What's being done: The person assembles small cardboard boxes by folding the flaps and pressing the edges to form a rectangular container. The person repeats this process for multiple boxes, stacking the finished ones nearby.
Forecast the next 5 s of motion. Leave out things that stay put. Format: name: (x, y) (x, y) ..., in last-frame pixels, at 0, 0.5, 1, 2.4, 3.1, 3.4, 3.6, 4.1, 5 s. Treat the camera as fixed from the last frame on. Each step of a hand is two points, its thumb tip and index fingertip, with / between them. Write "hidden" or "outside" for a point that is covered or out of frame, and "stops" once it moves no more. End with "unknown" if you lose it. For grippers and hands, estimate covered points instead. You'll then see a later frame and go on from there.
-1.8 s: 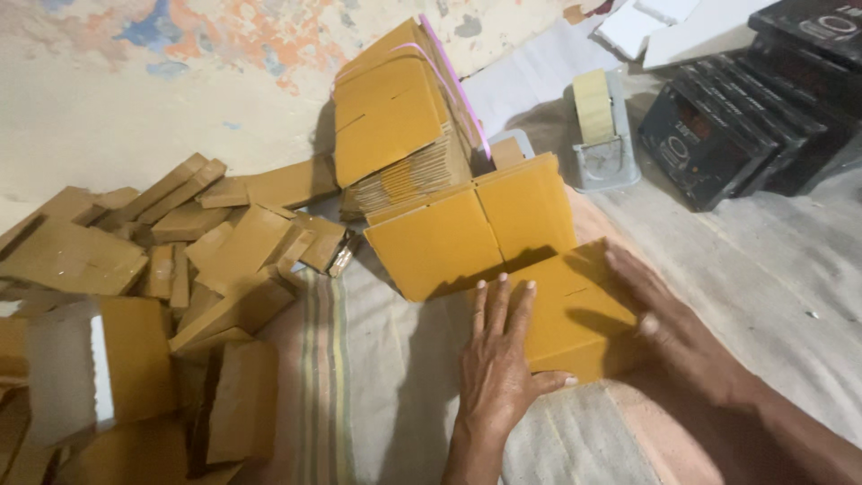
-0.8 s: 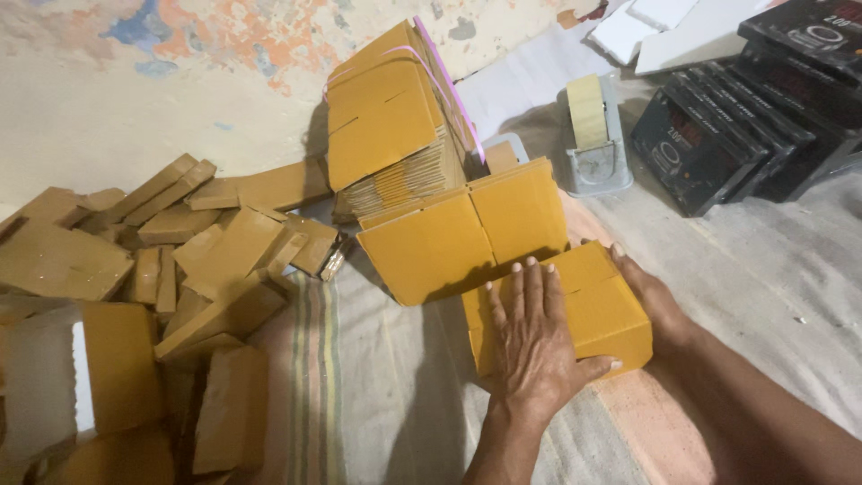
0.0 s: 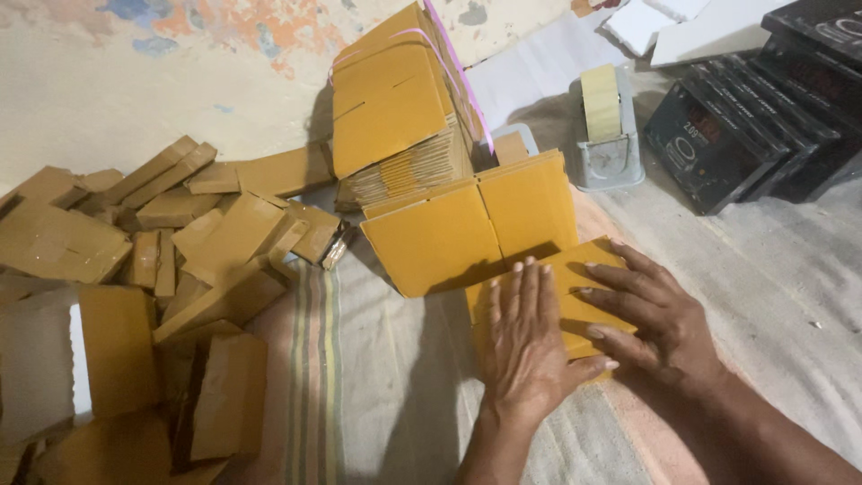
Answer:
left hand: (612, 369)/(540, 264) (538, 351)/(507, 272) (562, 350)/(528, 271) (528, 292)/(499, 263) (523, 260)/(513, 270) (522, 265)/(512, 274) (524, 270)/(512, 281) (525, 273)/(513, 281) (529, 292)/(512, 263)
right hand: (576, 337)/(577, 300) (534, 340)/(533, 291) (560, 322)/(560, 273) (550, 293)/(548, 246) (546, 266)/(558, 246) (559, 270)/(570, 258) (552, 276)/(565, 256) (554, 279)/(567, 256) (575, 287)/(562, 243)

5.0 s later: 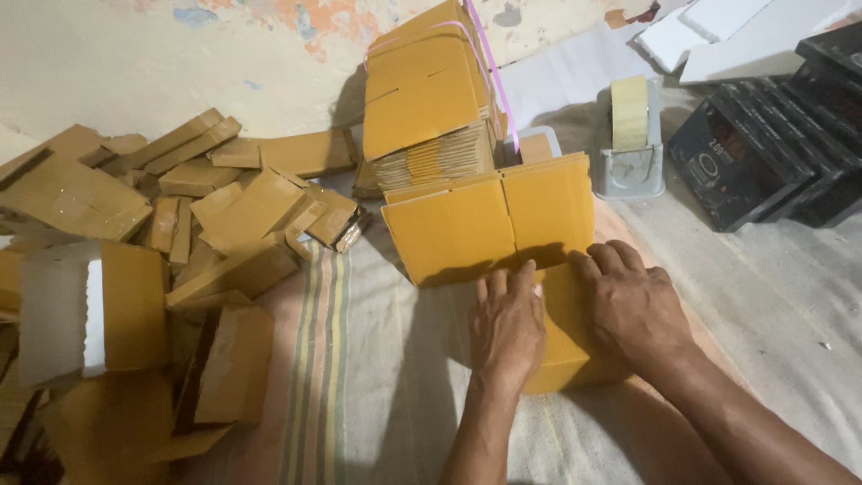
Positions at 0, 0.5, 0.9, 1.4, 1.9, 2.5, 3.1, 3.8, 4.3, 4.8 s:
right hand: (586, 290)/(577, 247) (575, 293)/(583, 255) (576, 293)/(583, 254) (588, 296)/(582, 255) (591, 293)/(584, 254) (595, 293)/(582, 254) (589, 290)/(580, 253) (592, 289)/(582, 251) (531, 327)/(533, 260) (559, 318)/(572, 267)

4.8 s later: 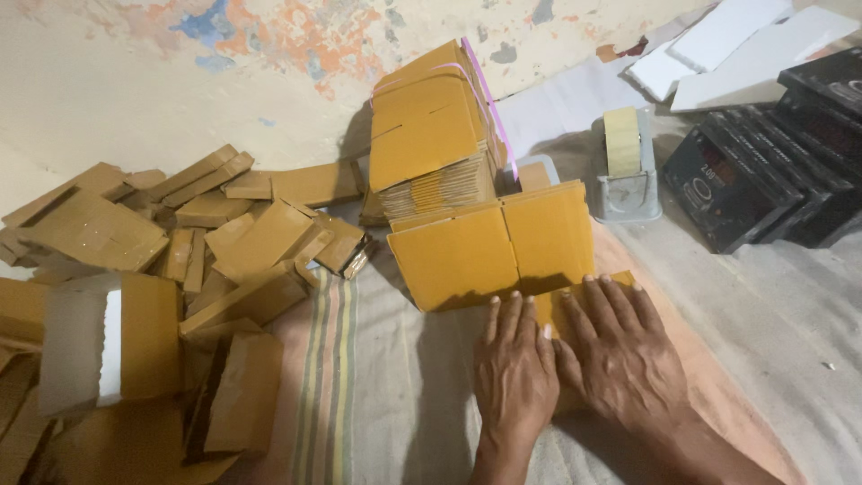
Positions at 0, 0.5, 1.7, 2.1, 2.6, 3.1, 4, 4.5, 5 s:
left hand: (544, 328)/(523, 299) (564, 351)/(530, 311) (584, 399)/(533, 329) (560, 401)/(520, 345) (558, 396)/(477, 340) (457, 370)/(463, 336) (555, 365)/(539, 338) (556, 312)/(519, 280) (527, 304)/(512, 297)
right hand: (563, 341)/(574, 290) (571, 348)/(575, 290) (580, 397)/(601, 302) (577, 403)/(595, 300) (572, 405)/(596, 300) (571, 405)/(596, 300) (582, 367)/(586, 300) (589, 355)/(594, 309) (530, 300)/(552, 296)

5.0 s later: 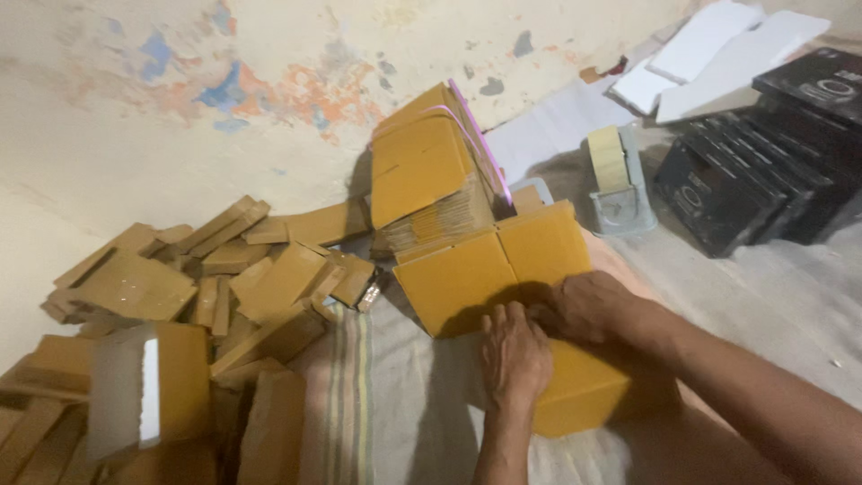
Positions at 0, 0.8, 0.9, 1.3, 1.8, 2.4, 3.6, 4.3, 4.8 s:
left hand: (534, 323)/(520, 316) (536, 312)/(524, 320) (535, 311)/(522, 316) (538, 312)/(521, 317) (549, 315)/(524, 315) (545, 313)/(534, 314) (551, 343)/(529, 307) (553, 327)/(525, 319) (554, 347)/(523, 315)
right hand: (537, 318)/(559, 312) (619, 273)/(592, 308) (621, 274)/(583, 310) (593, 289)/(574, 286) (585, 321)/(605, 268) (585, 329)/(610, 275) (561, 331)/(573, 283) (574, 341)/(593, 297) (582, 345)/(587, 293)

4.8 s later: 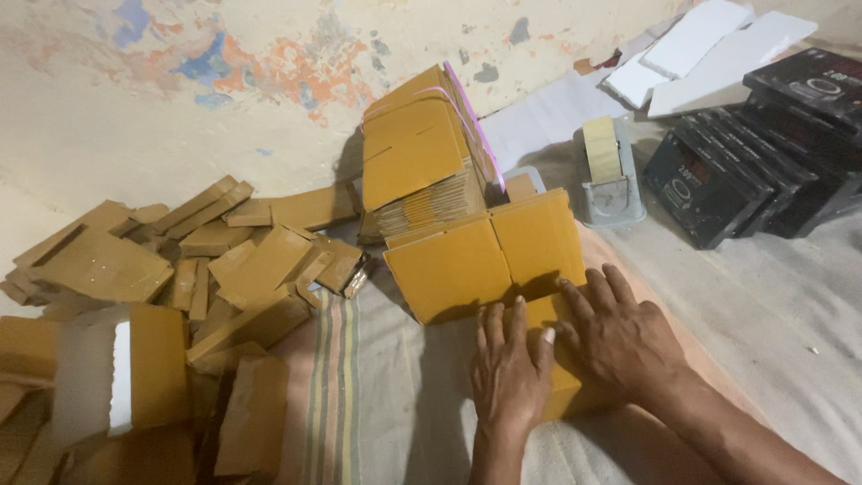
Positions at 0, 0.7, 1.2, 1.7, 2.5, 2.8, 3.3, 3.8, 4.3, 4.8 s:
small yellow-brown cardboard box: (568, 349) (573, 350) (581, 331) (584, 355) (574, 331) (577, 329) (581, 338) (577, 341) (578, 339) (571, 350)
left hand: (543, 334)/(512, 303) (529, 401)/(493, 315) (509, 363)/(504, 309) (507, 338)/(488, 339) (485, 298)/(487, 296) (481, 310)/(508, 297) (525, 314)/(515, 301) (523, 319)/(508, 294) (520, 328)/(509, 305) (540, 362)/(511, 326)
right hand: (569, 332)/(576, 282) (612, 383)/(591, 290) (625, 272)/(607, 285) (615, 276)/(626, 311) (606, 296)/(608, 271) (607, 297)/(615, 288) (636, 277)/(615, 282) (663, 312)/(626, 287) (625, 337)/(611, 332) (618, 333)/(636, 277)

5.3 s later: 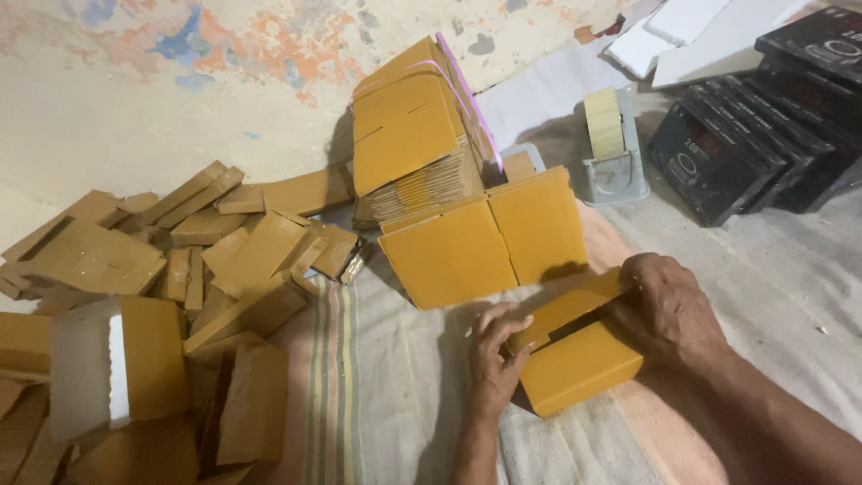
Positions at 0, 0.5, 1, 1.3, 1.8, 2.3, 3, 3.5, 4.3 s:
left hand: (537, 346)/(528, 320) (536, 327)/(524, 312) (499, 352)/(490, 330) (506, 332)/(491, 314) (535, 322)/(490, 306) (554, 328)/(485, 312) (532, 315)/(485, 300) (534, 297)/(509, 290) (522, 303)/(499, 302)
right hand: (611, 305)/(626, 292) (566, 331)/(564, 277) (508, 353)/(488, 311) (600, 325)/(590, 299) (574, 310)/(625, 267) (571, 321)/(633, 264) (577, 294)/(608, 257) (552, 300)/(565, 266) (564, 296)/(584, 266)

